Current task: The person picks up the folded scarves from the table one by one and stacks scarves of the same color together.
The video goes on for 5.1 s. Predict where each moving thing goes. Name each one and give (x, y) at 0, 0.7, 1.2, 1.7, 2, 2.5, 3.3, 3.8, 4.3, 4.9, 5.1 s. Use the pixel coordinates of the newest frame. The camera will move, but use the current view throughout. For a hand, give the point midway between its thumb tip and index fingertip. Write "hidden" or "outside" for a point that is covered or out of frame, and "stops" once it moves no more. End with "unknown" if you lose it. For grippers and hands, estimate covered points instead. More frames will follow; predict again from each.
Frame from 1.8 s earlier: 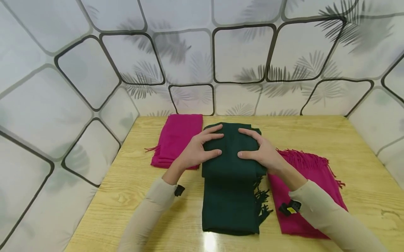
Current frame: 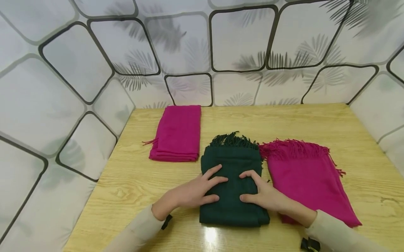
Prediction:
dark green folded scarf: (232, 185) (229, 177) stops
dark green fringed scarf: (232, 182) (229, 174) (227, 169) (227, 169) hidden hidden hidden hidden hidden hidden hidden
left hand: (223, 189) (220, 180) (218, 174) (217, 175) (217, 176) (215, 168) (178, 130) (165, 122) (169, 126) (178, 128) (179, 129)
right hand: (240, 186) (236, 177) (234, 171) (235, 172) (240, 176) (260, 179) (231, 118) (196, 116) (193, 124) (186, 127) (186, 128)

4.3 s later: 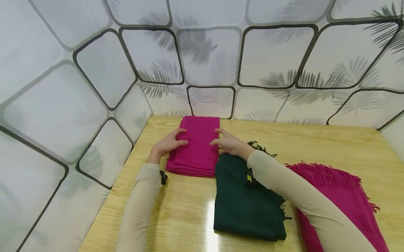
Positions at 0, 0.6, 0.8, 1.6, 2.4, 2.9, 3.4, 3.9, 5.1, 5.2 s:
magenta folded scarf: (196, 146) (198, 147) (198, 147) (197, 142) (225, 129) (263, 130) (315, 148) (360, 182) (347, 211) (344, 209)
left hand: (188, 136) (197, 139) (198, 140) (192, 126) (207, 109) (245, 112) (296, 132) (338, 162) (330, 206) (327, 204)
right hand: (213, 136) (205, 138) (205, 139) (206, 127) (235, 104) (276, 106) (331, 127) (376, 160) (354, 200) (351, 198)

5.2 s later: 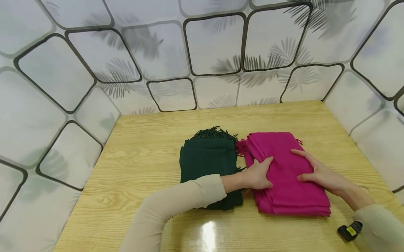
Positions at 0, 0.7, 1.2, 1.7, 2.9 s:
magenta folded scarf: (286, 172) (270, 163) stops
magenta fringed scarf: (286, 178) (270, 169) stops
left hand: (273, 171) (258, 161) (254, 161) (253, 156) (248, 145)
right hand: (292, 163) (276, 155) (274, 153) (277, 153) (271, 155)

